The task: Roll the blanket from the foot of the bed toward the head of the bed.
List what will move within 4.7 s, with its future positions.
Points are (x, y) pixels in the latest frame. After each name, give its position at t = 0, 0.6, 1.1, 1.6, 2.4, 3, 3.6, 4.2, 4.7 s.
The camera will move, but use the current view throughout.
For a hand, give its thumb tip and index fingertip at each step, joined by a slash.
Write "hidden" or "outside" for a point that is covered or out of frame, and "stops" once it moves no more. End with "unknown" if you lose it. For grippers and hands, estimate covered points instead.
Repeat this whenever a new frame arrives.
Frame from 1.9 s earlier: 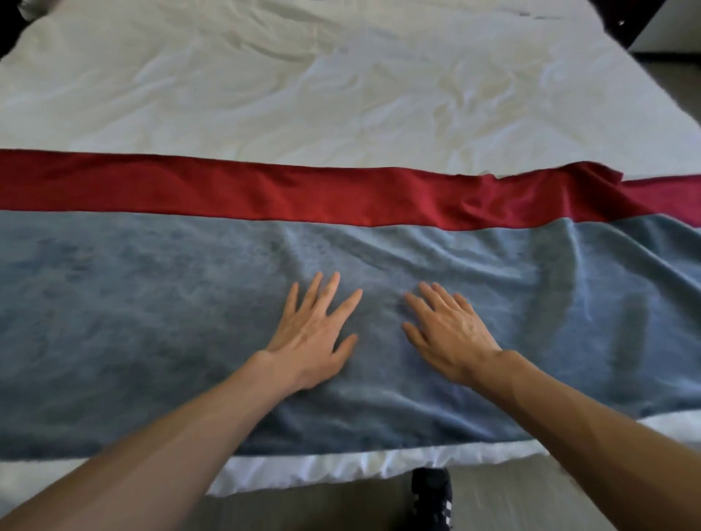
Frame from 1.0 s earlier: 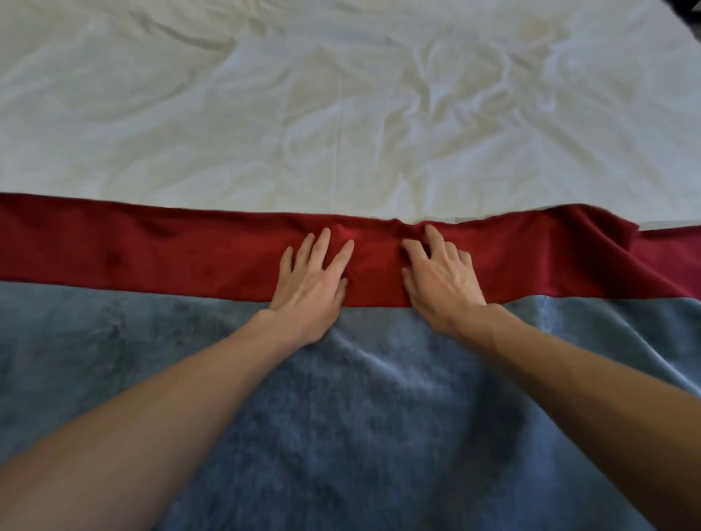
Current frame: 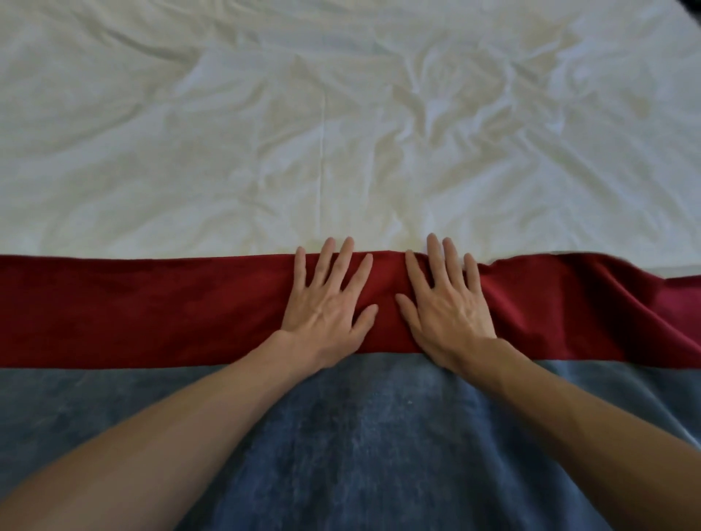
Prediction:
blue-grey blanket with red border: (356, 400) (413, 449) (413, 449) (408, 415) (426, 386) (426, 386) (512, 395) (562, 394) (587, 397)
left hand: (375, 304)/(366, 251) (460, 436)/(430, 382) outside outside outside outside/(689, 351) (643, 293)/(641, 265) (674, 250)/(659, 241) outside
right hand: (401, 291)/(415, 251) (515, 439)/(504, 388) outside outside outside outside outside/(698, 259) outside outside

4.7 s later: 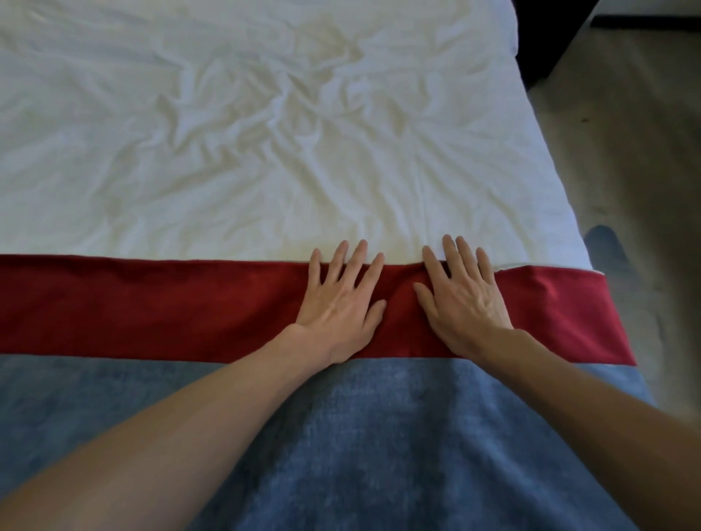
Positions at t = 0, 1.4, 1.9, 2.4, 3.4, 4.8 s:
blue-grey blanket with red border: (318, 405) outside outside outside (453, 409) (436, 514)
left hand: (385, 297)/(379, 249) outside outside outside (538, 313)/(544, 270) (553, 296)/(511, 274)
right hand: (417, 282)/(428, 244) outside outside outside (607, 321)/(595, 284) (577, 314)/(557, 280)

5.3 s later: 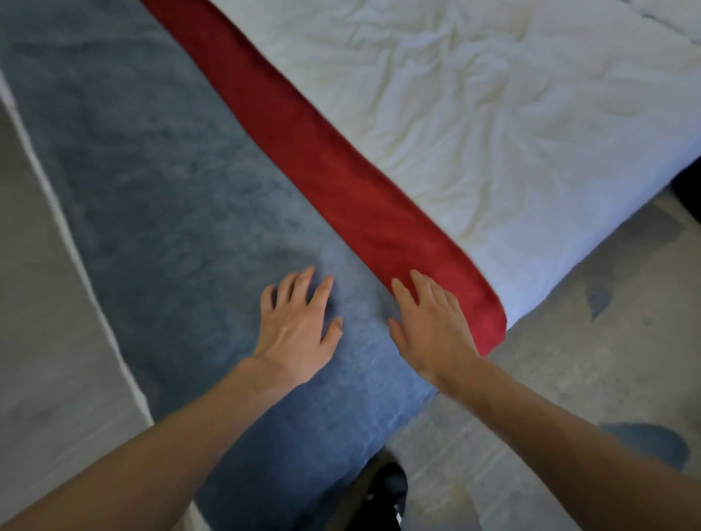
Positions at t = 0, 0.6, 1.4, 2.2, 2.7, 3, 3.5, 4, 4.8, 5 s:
blue-grey blanket with red border: (208, 197) (208, 197) (248, 225) (263, 234) (264, 253) (271, 264) (280, 261) stops
left hand: (338, 316)/(322, 285) (275, 464)/(259, 430) (231, 518)/(212, 524) (264, 518)/outside (271, 527)/outside outside (298, 504)/(236, 508) (341, 462)/(286, 422) (354, 441)/(314, 393) (341, 411)/(309, 362)
right hand: (395, 329)/(403, 289) (428, 358)/(427, 322) (489, 304)/(495, 285) (501, 293)/(510, 303) (513, 307)/(525, 316) (528, 315)/(541, 325) (491, 321)/(497, 277) (447, 330)/(429, 292) (451, 360)/(428, 317) (417, 371)/(395, 323)

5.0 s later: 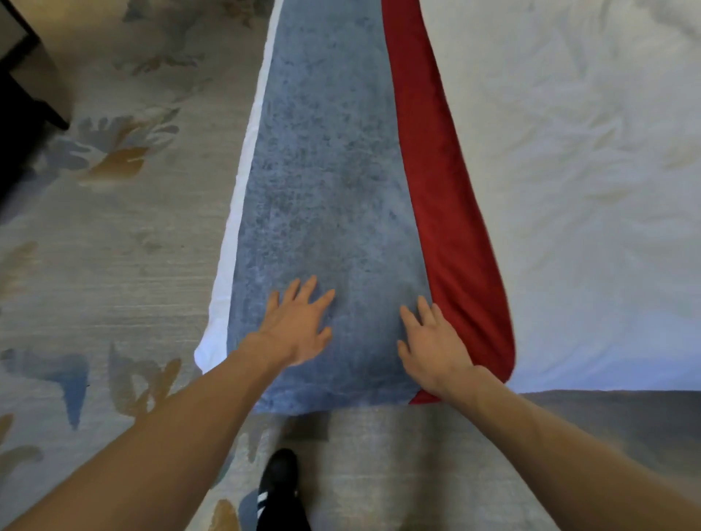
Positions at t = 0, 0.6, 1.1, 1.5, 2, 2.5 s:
blue-grey blanket with red border: (350, 153) (321, 129) (321, 133) (332, 101) stops
left hand: (331, 325)/(332, 284) (242, 234)/(249, 227) (242, 233)/(248, 224) (317, 218)/(331, 194) (309, 221)/(331, 202) (286, 194)/(319, 178)
right hand: (397, 337)/(404, 299) (242, 256)/(251, 246) (246, 254)/(249, 258) (312, 236)/(345, 219) (309, 244)/(335, 248) (287, 236)/(325, 219)

